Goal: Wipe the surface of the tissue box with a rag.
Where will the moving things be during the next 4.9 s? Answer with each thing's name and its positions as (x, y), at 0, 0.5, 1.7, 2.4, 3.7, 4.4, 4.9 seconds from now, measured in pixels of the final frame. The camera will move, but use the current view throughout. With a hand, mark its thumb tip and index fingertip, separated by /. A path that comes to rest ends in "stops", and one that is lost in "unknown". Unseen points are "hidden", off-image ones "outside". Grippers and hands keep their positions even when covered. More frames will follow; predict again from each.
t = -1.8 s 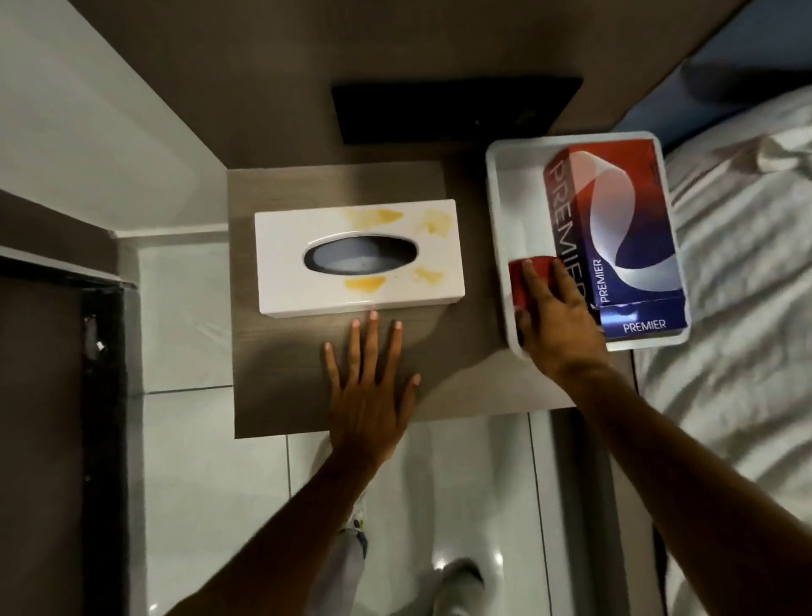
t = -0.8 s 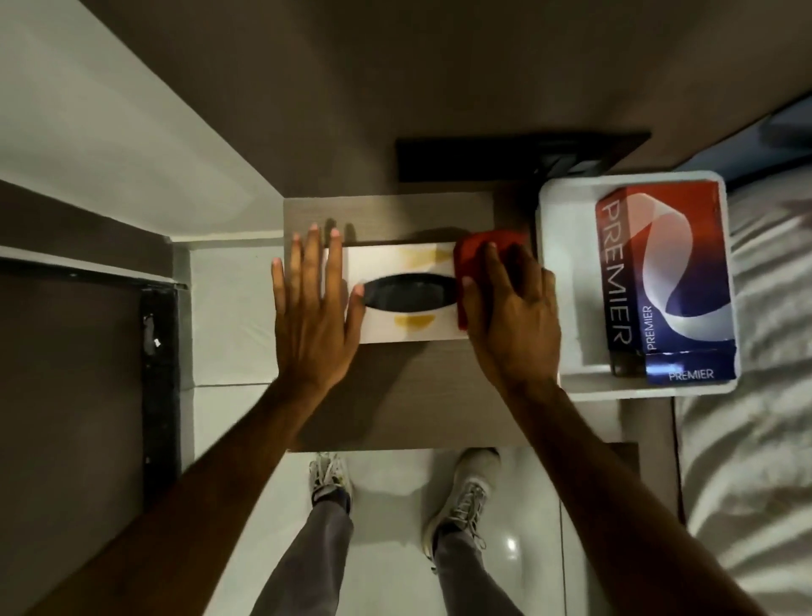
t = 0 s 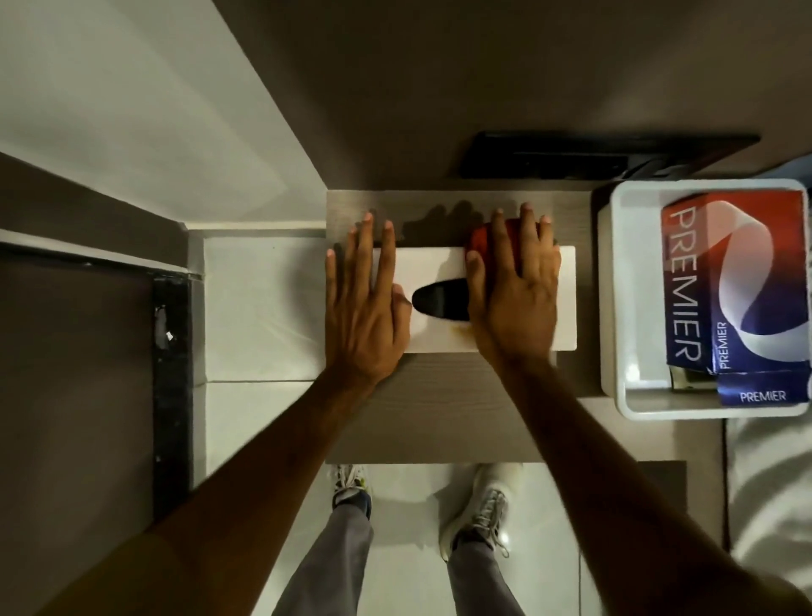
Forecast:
red rag: (497, 251) (444, 251) (427, 309) (477, 353) (448, 282) (415, 290) (485, 328)
left hand: (392, 288)/(381, 228) (388, 282)/(375, 235) (370, 278)/(359, 243) (382, 283)/(364, 238) stops
right hand: (480, 255)/(511, 213) (424, 253)/(447, 218) (422, 321)/(440, 266) (472, 364)/(495, 308) (429, 289)/(461, 232) (412, 319)/(416, 260) (469, 339)/(499, 286)

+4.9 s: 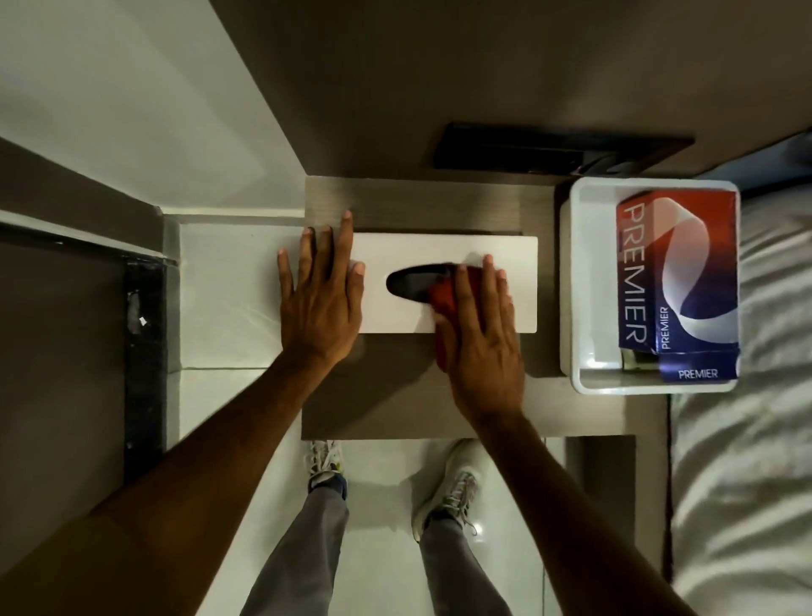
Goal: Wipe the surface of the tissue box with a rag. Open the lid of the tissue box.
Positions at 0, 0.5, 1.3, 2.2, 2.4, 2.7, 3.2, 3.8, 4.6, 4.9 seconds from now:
red rag: (453, 307) (506, 269) (626, 322) (605, 336) stops
white tissue box lid: (439, 283) (439, 283) (439, 283) (439, 281) (440, 282) (440, 283) (437, 282) (442, 286) (419, 387) (415, 387)
left hand: (356, 266)/(342, 222) (358, 264)/(344, 220) (365, 263)/(332, 225) (397, 277)/(342, 261) (397, 276)/(344, 258) (398, 274)/(348, 263) (394, 274)/(347, 259) (404, 275)/(354, 262) (389, 387)/(328, 360) (376, 380)/(313, 354)
right hand: (439, 317)/(468, 269) (485, 270)/(522, 223) (619, 324)/(653, 307) (485, 277)/(526, 271) (488, 276)/(529, 274) (491, 277)/(525, 276) (487, 274)/(522, 273) (487, 284)/(530, 265) (472, 383)/(514, 365) (547, 374)/(566, 344)

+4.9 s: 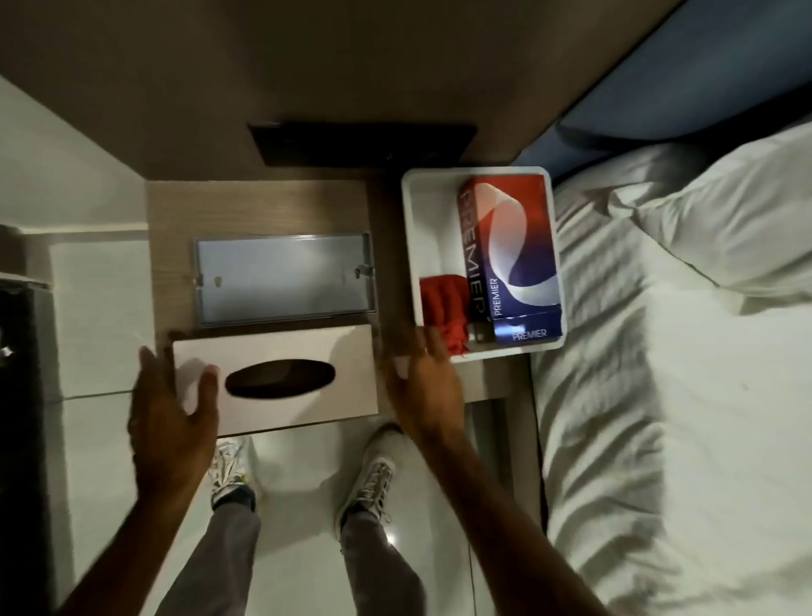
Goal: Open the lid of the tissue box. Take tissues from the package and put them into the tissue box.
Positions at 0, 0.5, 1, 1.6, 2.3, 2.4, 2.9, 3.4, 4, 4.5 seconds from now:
red and blue Premier tissue package: (511, 258) (509, 250) (529, 243) (550, 251) (553, 256) (552, 255) (555, 233) (555, 229) (521, 253) (508, 249)
stack of white tissues: hidden hidden (691, 294) (691, 294) (691, 294) (691, 294) (657, 273) (633, 257) (672, 325) (581, 373)
left hand: (215, 373)/(149, 354) (362, 356)/(367, 324) (566, 309)/(514, 256) (553, 273)/(553, 231) (535, 258)/(556, 216) (529, 257)/(550, 212) (531, 251)/(543, 205) (530, 255)/(545, 209) (512, 313)/(505, 280) (432, 286)/(471, 308)
right hand: (378, 347)/(403, 319) (499, 328)/(525, 294) (583, 295)/(567, 272) (608, 245)/(634, 218) (636, 288)/(656, 264) (646, 285)/(665, 260) (574, 277)/(550, 239) (542, 284)/(540, 250) (609, 357)/(602, 317) (623, 330)/(596, 302)

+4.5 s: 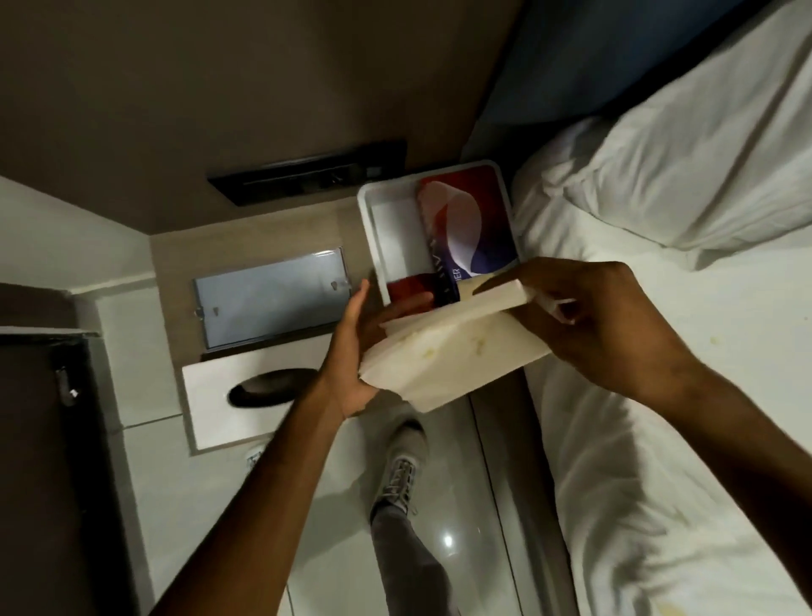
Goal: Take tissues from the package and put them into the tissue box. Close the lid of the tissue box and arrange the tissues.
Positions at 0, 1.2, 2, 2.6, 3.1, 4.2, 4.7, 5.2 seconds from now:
white tissue box lid: (266, 390) (266, 390) (266, 390) (272, 387) (251, 305) (264, 291) (267, 291) (268, 296)
stack of white tissues: (454, 348) (198, 300) (248, 299) (240, 296) stops
left hand: (373, 289)/(419, 304) (197, 299)/(202, 285) (218, 315)/(201, 286) (220, 380)/(196, 369) (203, 308)/(164, 287) (223, 293)/(187, 281) (230, 297)/(186, 280) (232, 300)/(182, 279)
right hand: (514, 305)/(492, 283) (298, 256)/(273, 269) (320, 287)/(331, 276) (306, 360)/(352, 353) (291, 293)/(339, 277) (298, 276)/(343, 262) (301, 278)/(347, 256) (299, 282)/(344, 265)

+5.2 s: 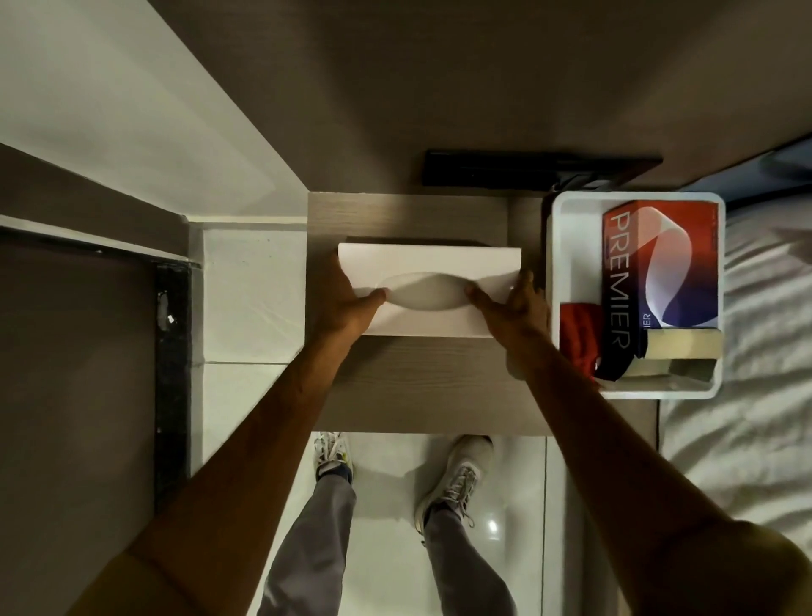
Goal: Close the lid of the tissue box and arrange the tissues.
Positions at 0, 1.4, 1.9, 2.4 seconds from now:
stack of white tissues: (428, 292) (409, 290) (416, 288) (426, 289)
left hand: (392, 286)/(340, 248) (393, 305)/(374, 258) (393, 308)/(373, 258) (391, 310)/(369, 264)
right hand: (469, 285)/(512, 274) (426, 288)/(430, 282) (433, 266)/(437, 259) (474, 316)/(501, 281)

